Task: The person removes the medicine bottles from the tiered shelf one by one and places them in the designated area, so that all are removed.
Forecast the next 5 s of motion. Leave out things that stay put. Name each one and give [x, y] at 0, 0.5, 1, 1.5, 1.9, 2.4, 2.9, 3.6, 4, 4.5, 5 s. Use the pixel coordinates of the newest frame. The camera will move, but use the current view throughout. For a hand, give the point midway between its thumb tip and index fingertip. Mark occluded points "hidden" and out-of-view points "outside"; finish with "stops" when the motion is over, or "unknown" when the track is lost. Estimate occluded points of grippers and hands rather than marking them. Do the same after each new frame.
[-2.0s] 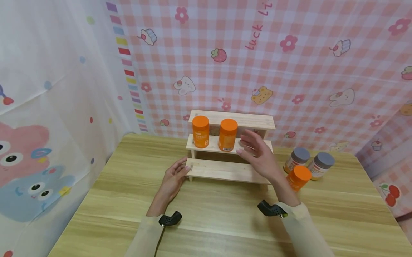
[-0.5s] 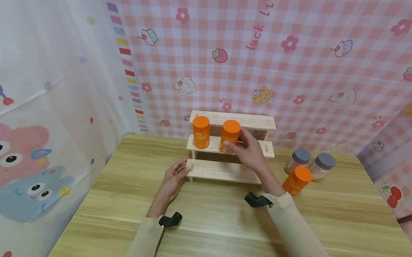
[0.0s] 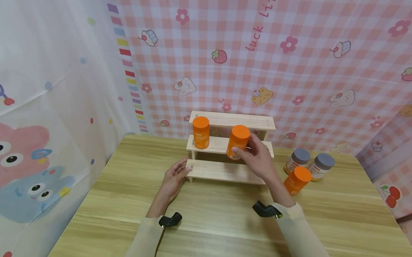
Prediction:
orange medicine bottle: [238, 142] [248, 149] [269, 152] [291, 155] [298, 157] [307, 161] [321, 164] [335, 171] [329, 178] [326, 187] [326, 187]
right hand: [234, 139] [244, 145] [263, 150] [283, 152] [291, 154] [299, 157] [311, 160] [324, 168] [320, 175] [318, 181] [321, 179]

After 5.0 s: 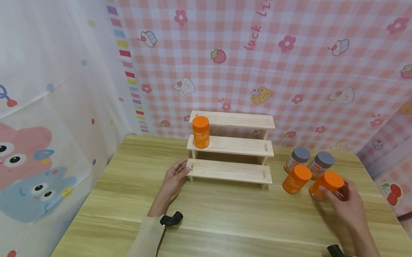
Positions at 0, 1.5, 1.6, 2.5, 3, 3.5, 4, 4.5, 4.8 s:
right hand: [322, 178] [309, 155] [307, 155] [279, 152] [268, 152] [255, 150] [239, 145] [224, 140] [215, 137]

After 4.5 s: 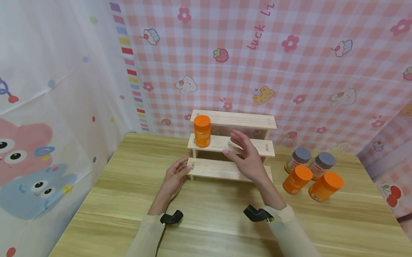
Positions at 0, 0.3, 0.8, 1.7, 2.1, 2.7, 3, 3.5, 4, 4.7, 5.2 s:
orange medicine bottle: [202, 131] [202, 131] [203, 132] [204, 132] [207, 135] [219, 142] [230, 145] [253, 152] [277, 159] [299, 183] [304, 197]
right hand: [226, 140] [217, 136] [205, 129] [200, 128] [203, 130] [215, 137] [224, 141] [248, 147] [271, 155] [292, 179] [297, 190]

